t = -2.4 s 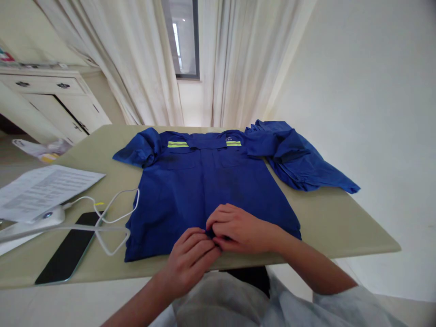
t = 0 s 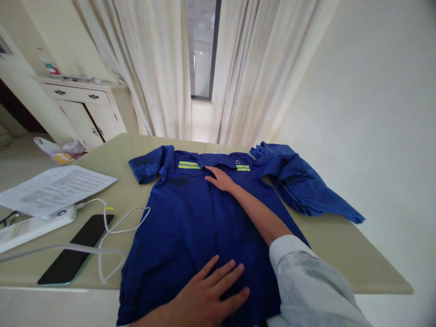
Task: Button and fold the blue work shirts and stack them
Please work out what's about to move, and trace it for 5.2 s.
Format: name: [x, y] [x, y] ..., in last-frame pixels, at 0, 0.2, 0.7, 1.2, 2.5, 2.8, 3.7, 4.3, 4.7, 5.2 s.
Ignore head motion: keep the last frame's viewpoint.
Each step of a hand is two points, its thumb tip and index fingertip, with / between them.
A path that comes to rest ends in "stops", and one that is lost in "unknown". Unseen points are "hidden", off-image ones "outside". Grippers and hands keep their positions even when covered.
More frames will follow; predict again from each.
dark blue work shirt with reflective stripes: [213, 223] [213, 223] [213, 220] [207, 210] [210, 211] stops
left hand: [228, 312]/[244, 293] [228, 319]/[242, 309] [162, 166]/[152, 158] [159, 115]/[157, 114] [166, 171]/[169, 156] [167, 172]/[173, 160] [190, 148]/[187, 154] [176, 160]/[162, 151] [179, 169]/[173, 160] [176, 246]/[180, 220]
right hand: [207, 177]/[208, 167] [211, 173]/[214, 164] [200, 245]/[204, 211] [183, 208]/[197, 182] [285, 168]/[307, 164] unknown

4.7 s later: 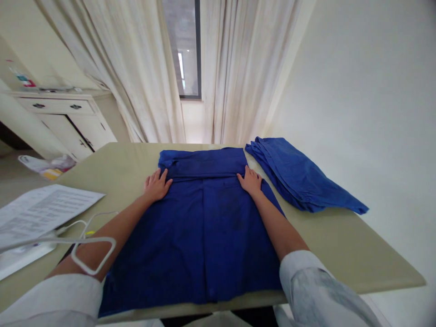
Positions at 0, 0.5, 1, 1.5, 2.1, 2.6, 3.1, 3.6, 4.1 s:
dark blue work shirt with reflective stripes: [203, 218] [203, 218] [203, 218] [203, 241] [213, 171] [208, 182] [206, 193] [294, 205] [304, 169]
left hand: [169, 176]/[163, 167] [171, 262]/[173, 233] [139, 304]/[133, 256] [147, 315]/[172, 285] [159, 150]/[149, 143] [169, 171]/[163, 174] [167, 171]/[166, 174] [230, 195]/[225, 185] [313, 240]/[302, 230]
right hand: [239, 173]/[246, 166] [263, 257]/[257, 230] [317, 321]/[297, 280] [331, 254]/[318, 235] [265, 142]/[269, 131] [249, 170]/[261, 168] [255, 186]/[255, 180] [340, 125]/[351, 135] [293, 155]/[300, 150]

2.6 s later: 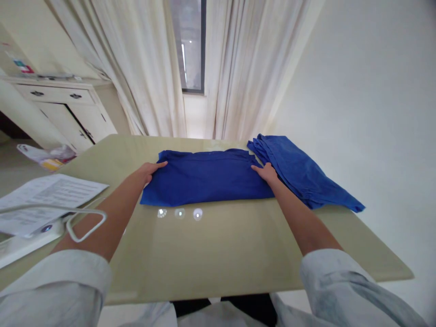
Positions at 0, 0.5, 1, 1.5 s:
dark blue work shirt with reflective stripes: [210, 177] [208, 188] [295, 201] [304, 167]
left hand: [172, 165]/[165, 167] [170, 165]/[169, 167] [234, 189]/[228, 180] [311, 235]/[300, 226]
right hand: [250, 166]/[262, 165] [257, 182]/[256, 176] [344, 124]/[353, 135] [294, 154]/[302, 149]

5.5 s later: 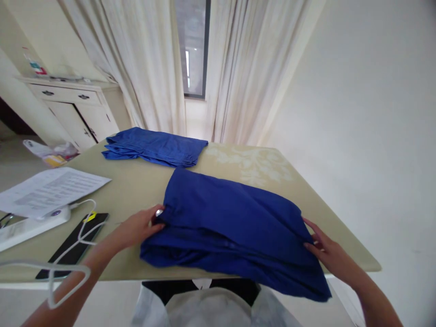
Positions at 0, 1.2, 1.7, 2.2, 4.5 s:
dark blue work shirt with reflective stripes: [233, 229] [226, 219] [218, 211] [263, 212] [216, 224]
left hand: [164, 226]/[166, 212] [185, 174]/[178, 172] [160, 194]/[159, 201] [205, 223]/[212, 223] unknown
right hand: [301, 239]/[297, 224] [262, 244]/[266, 211] [268, 241]/[257, 244] [249, 185]/[252, 179] [279, 170]/[283, 167]

